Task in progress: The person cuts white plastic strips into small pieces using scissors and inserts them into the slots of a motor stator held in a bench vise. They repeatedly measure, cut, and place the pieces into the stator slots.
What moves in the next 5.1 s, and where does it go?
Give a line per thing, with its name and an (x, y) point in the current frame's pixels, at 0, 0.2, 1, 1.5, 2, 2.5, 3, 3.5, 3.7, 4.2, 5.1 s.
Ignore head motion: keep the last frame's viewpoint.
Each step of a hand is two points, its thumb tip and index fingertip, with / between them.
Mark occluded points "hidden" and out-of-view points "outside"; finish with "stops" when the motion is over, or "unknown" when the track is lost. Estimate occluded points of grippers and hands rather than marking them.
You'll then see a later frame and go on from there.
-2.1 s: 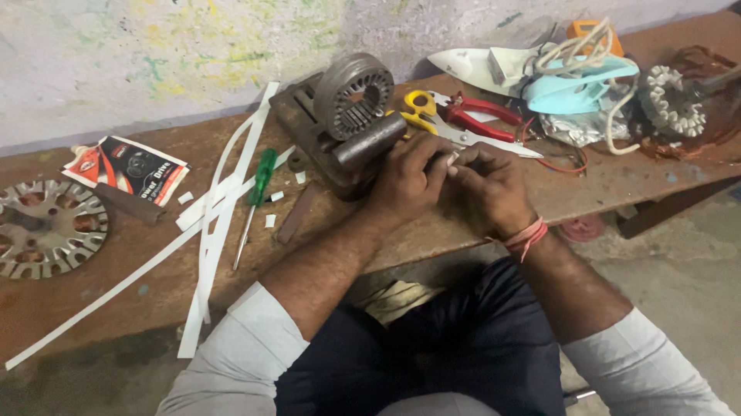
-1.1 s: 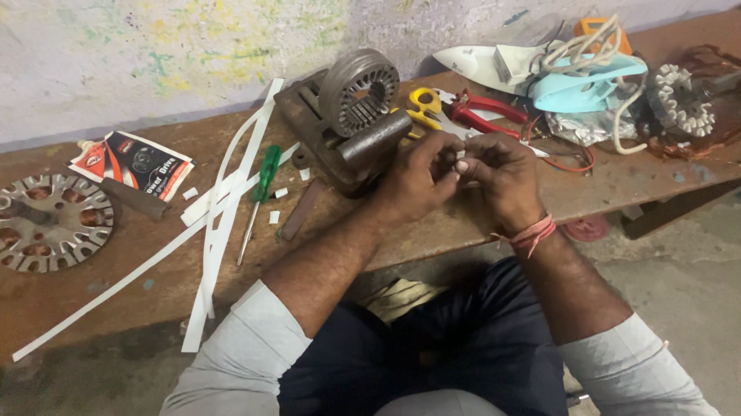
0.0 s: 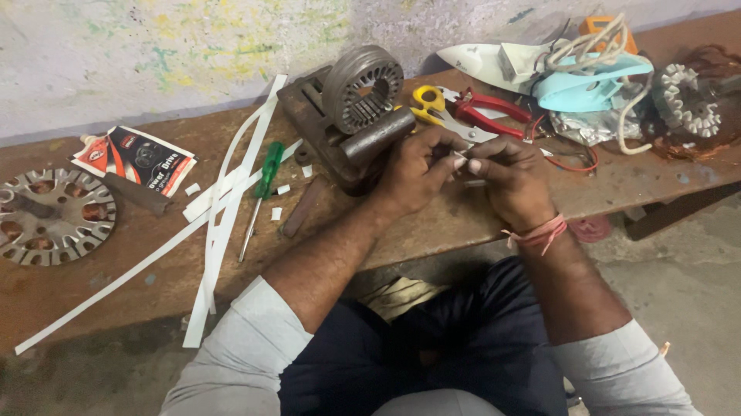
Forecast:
yellow-handled scissors: (459, 127) (459, 127) (459, 127) (459, 127) (459, 127) (459, 127) (459, 127) (455, 129) (453, 126) (542, 90) (519, 185)
small folded white plastic piece: (461, 154) (464, 154) (461, 152) (468, 158) (471, 166) (467, 171) (434, 187) (398, 210) (396, 211) (404, 211) (399, 208)
left hand: (460, 160)/(463, 147) (460, 166)/(465, 148) (457, 155)/(471, 145) (466, 164)/(470, 149) (461, 162)/(459, 156) (455, 164)/(454, 163) (429, 190)/(426, 176) (395, 216)/(391, 202) (394, 218)/(386, 192) (405, 239)/(399, 214) (407, 250)/(407, 213)
right hand: (474, 163)/(476, 157) (480, 160)/(482, 156) (479, 170)/(478, 158) (480, 162)/(480, 159) (479, 171)/(476, 162) (480, 177)/(473, 174) (532, 153)/(539, 130) (526, 147)/(522, 133) (533, 137)/(529, 127) (574, 80)/(572, 74) (429, 200)/(436, 197)

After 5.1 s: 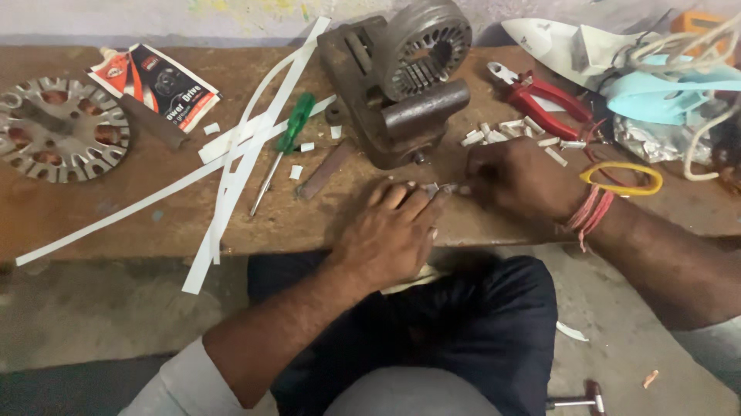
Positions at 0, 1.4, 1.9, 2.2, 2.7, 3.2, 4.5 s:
yellow-handled scissors: (567, 187) (561, 172) (572, 181) (582, 190) (572, 208) (572, 208) (577, 189)
left hand: (433, 234)/(440, 195) (435, 239)/(438, 197) (435, 236)/(435, 199) (434, 235)/(438, 192) (435, 236)/(432, 182) (434, 232)/(434, 185) (437, 247)/(440, 206)
right hand: (466, 185)/(473, 183) (462, 188)/(467, 183) (468, 186)/(463, 172) (478, 207)/(470, 186) (473, 224)/(453, 190) (467, 232)/(448, 197) (468, 191)/(467, 189)

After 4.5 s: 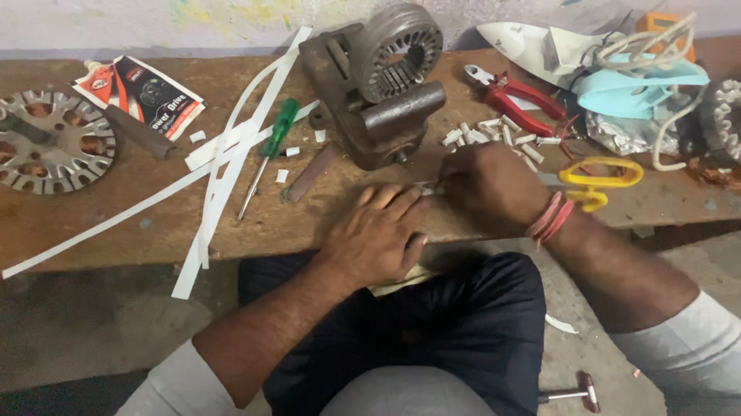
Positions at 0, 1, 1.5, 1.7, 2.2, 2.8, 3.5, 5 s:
yellow-handled scissors: (551, 180) (536, 171) (544, 182) (554, 194) (536, 202) (536, 202) (585, 181) (553, 120)
small folded white plastic piece: (426, 188) (421, 185) (427, 185) (428, 183) hidden hidden (426, 195) outside
left hand: (421, 241)/(423, 201) (424, 240)/(423, 205) (426, 239)/(425, 200) (427, 242)/(424, 207) (425, 241)/(422, 201) (408, 228)/(418, 170) (416, 245)/(424, 206) outside
right hand: (450, 185)/(449, 184) (438, 183)/(437, 180) (443, 174)/(434, 165) (446, 189)/(443, 171) (434, 215)/(425, 190) (437, 217)/(426, 192) (509, 124)/(498, 113) (430, 10)/outside

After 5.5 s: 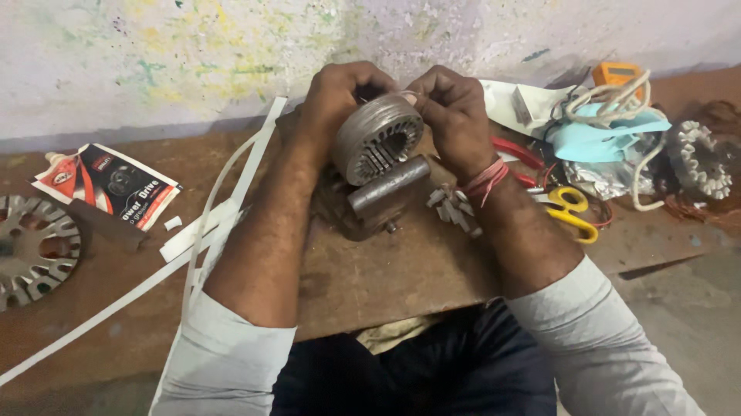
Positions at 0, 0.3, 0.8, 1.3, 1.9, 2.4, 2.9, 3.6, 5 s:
small folded white plastic piece: (406, 95) (405, 92) hidden hidden (448, 107) (421, 158) (418, 154) hidden (413, 154)
left hand: (397, 98)/(390, 85) (391, 89)/(387, 93) (397, 88)/(383, 97) (388, 95)/(386, 93) (387, 127)/(408, 118) (402, 146)/(419, 119) stops
right hand: (410, 97)/(411, 100) (413, 89)/(412, 107) (409, 113)/(403, 97) (404, 118)/(402, 104) (449, 117)/(464, 95) (422, 168)/(429, 154) (425, 160)/(426, 151) (415, 168)/(415, 151) (413, 163)/(421, 162)

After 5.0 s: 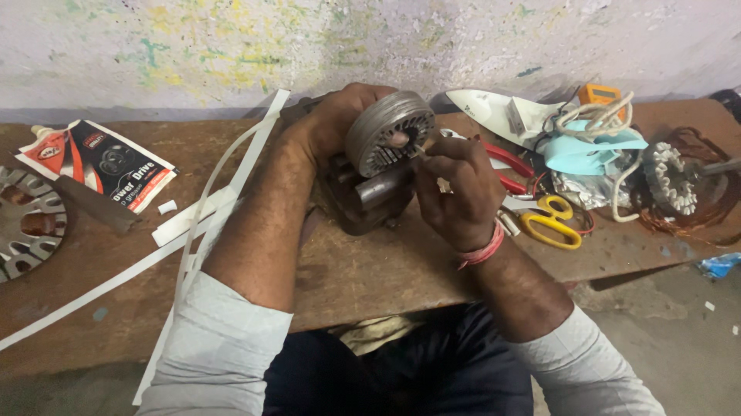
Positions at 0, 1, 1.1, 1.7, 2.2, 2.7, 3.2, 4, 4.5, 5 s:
left hand: (407, 143)/(420, 121) (407, 139)/(414, 124) (405, 131)/(411, 124) (396, 122)/(406, 121) (386, 109)/(401, 114) (389, 116)/(398, 118) (393, 124)/(402, 118) (392, 112)/(402, 108) (326, 31)/(339, 36) (328, 35)/(341, 41)
right hand: (417, 160)/(427, 159) (431, 156)/(439, 147) (431, 156)/(441, 147) (430, 149)/(439, 153) (430, 146)/(436, 152) (432, 151)/(437, 155) (429, 152)/(433, 156) (467, 131)/(456, 138) (468, 203)/(471, 186) (450, 223)/(442, 200)

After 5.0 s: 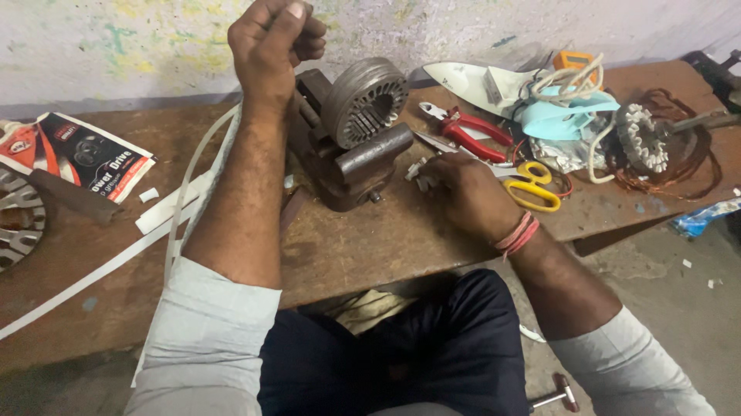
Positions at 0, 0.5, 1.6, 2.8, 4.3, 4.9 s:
small folded white plastic piece: hidden hidden (446, 190) (433, 190) stops
left hand: (293, 8)/(307, 15) (293, 10)/(305, 16) (448, 199)/(463, 174) (428, 188)/(430, 184) (432, 193)/(439, 177) (433, 191)/(430, 179)
right hand: (433, 192)/(423, 171) (438, 177)/(433, 151) (451, 186)/(457, 174) (438, 194)/(437, 190) (440, 193)/(441, 182) (430, 198)/(429, 193)

